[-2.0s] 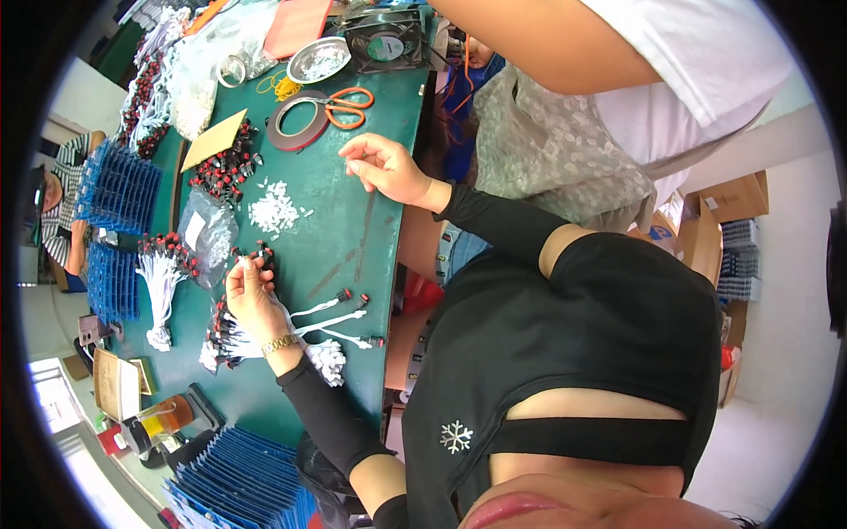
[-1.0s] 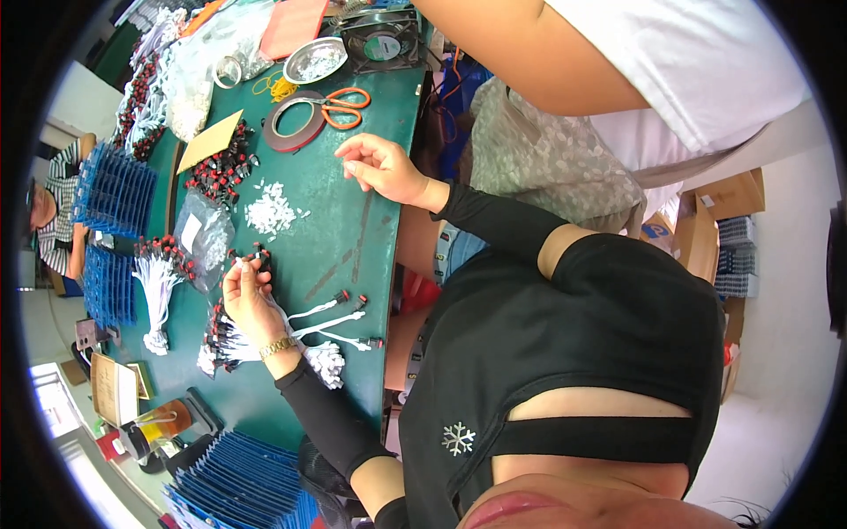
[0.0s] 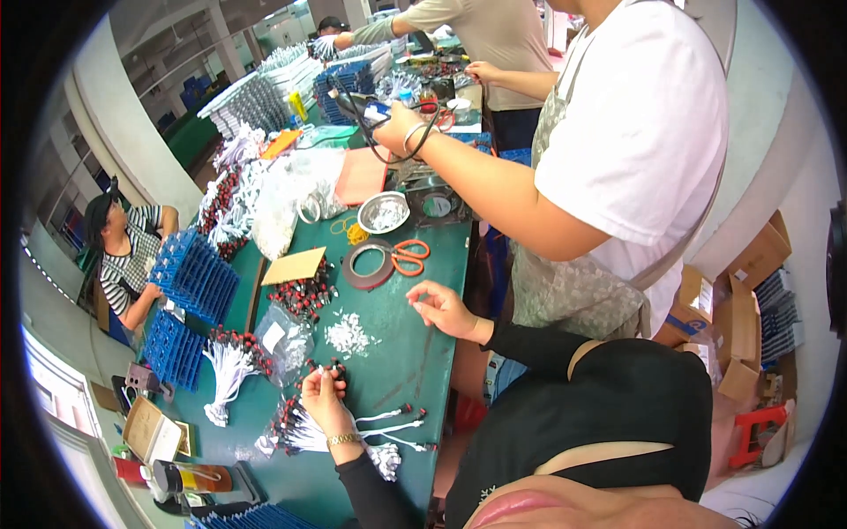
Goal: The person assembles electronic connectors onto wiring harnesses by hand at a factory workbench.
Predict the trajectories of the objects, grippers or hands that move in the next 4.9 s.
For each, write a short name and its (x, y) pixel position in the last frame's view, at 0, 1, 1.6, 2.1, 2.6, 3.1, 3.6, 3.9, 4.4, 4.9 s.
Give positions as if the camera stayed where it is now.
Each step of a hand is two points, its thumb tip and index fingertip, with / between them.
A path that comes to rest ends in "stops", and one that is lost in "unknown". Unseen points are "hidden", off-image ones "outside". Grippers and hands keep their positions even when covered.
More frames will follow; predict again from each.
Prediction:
right hand: (417, 307)/(410, 298) (417, 308)/(410, 294) (418, 311)/(408, 301) (418, 302)/(411, 283) stops

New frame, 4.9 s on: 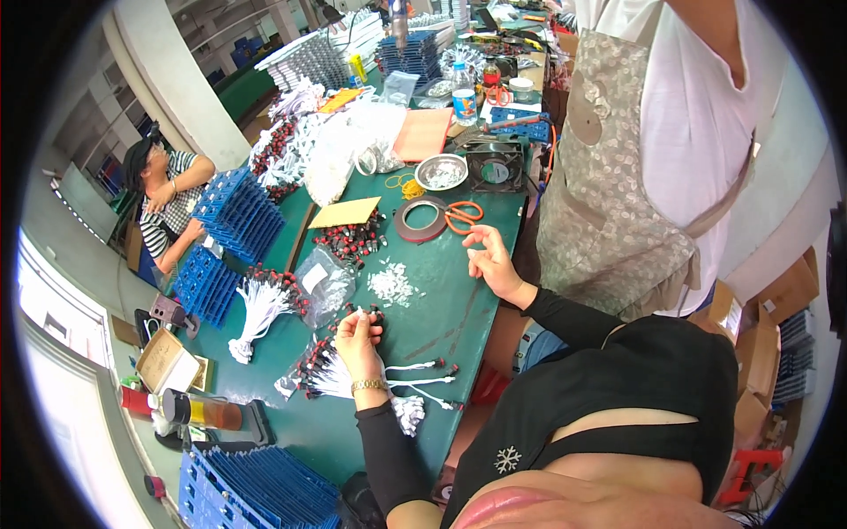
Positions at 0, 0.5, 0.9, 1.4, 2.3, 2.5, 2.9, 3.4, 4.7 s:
right hand: (472, 253)/(472, 232) (476, 248)/(477, 228) (476, 245)/(462, 245) (527, 212)/(528, 196) (598, 251)/(604, 254) (596, 244)/(604, 244) (595, 239)/(596, 234) (638, 321)/(642, 321) (628, 182)/(630, 186)

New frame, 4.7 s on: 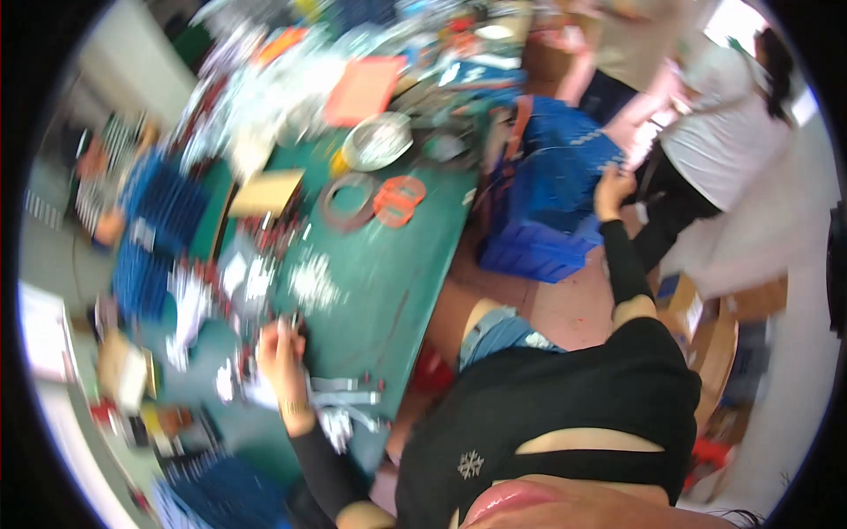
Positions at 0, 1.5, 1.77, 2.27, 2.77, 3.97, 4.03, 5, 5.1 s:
left hand: (283, 327)/(290, 328) (300, 338)/(308, 338) (320, 339)/(332, 340) (317, 338)/(323, 337) (326, 340)/(326, 334) (310, 335)/(310, 338) (312, 335)/(311, 336) (329, 334)/(309, 321) (318, 334)/(304, 319)
right hand: (613, 167)/(614, 171) (313, 314)/(313, 318) (322, 316)/(320, 318) (336, 325)/(325, 317) (331, 322)/(329, 322) (331, 310)/(327, 312) (333, 309)/(329, 311) (343, 305)/(337, 303) unknown

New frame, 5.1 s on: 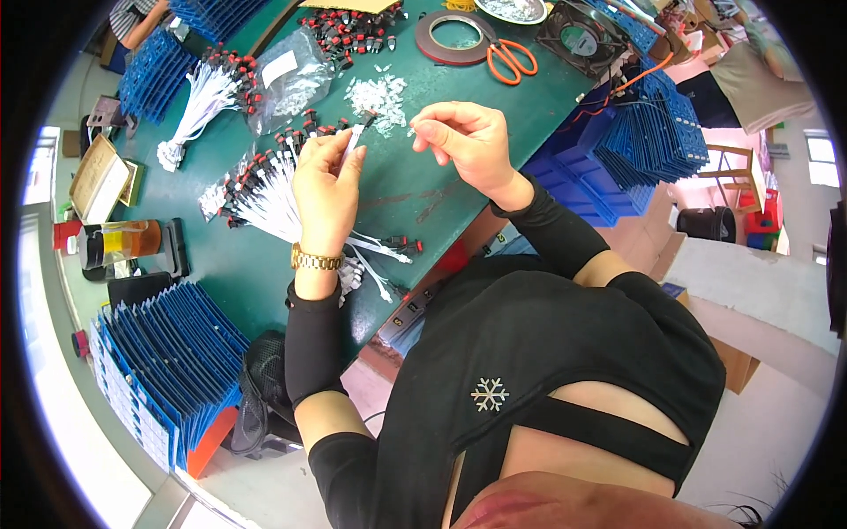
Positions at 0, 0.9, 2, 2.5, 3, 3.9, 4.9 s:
bundle of white wires with red and black switches: (296, 214) (307, 213) (310, 205) (310, 207) (312, 207) (311, 210) (306, 229)
left hand: (362, 155)/(351, 132) (384, 158)/(393, 158) (385, 163)/(391, 163) (391, 166)/(396, 165) (394, 164)/(399, 167) (394, 169)/(401, 172) (331, 156)/(330, 155)

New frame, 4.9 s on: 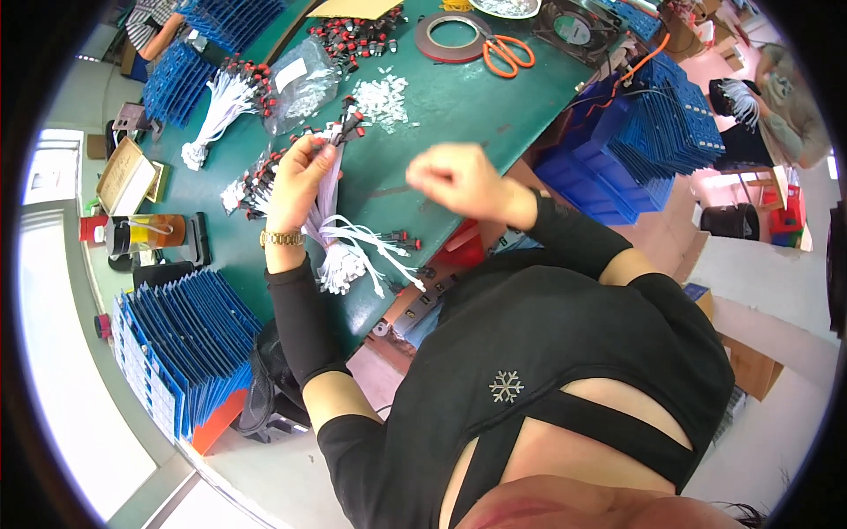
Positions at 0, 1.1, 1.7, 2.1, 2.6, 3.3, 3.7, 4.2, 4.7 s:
right hand: (418, 181)/(416, 177) (339, 121)/(331, 120) (347, 124)/(341, 128) (343, 132)/(341, 132) (343, 133)/(339, 134) (344, 133)/(339, 134) (346, 134)/(342, 138) (347, 144)/(342, 146) (350, 141)/(345, 139)

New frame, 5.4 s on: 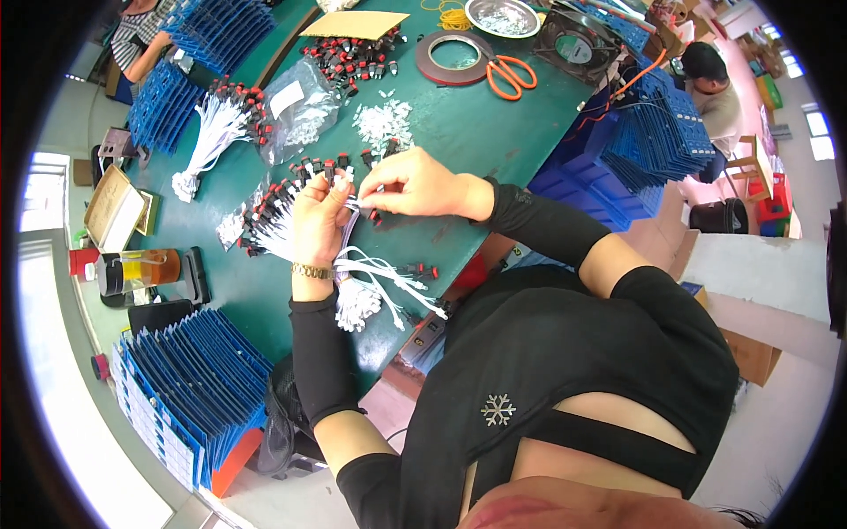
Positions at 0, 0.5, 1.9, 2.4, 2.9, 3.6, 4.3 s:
right hand: (370, 204)/(366, 194) (376, 82)/(379, 77) (359, 169)/(350, 164) (356, 169)/(347, 161) (356, 175)/(344, 154) (354, 176)/(329, 143) (378, 96)/(374, 91)

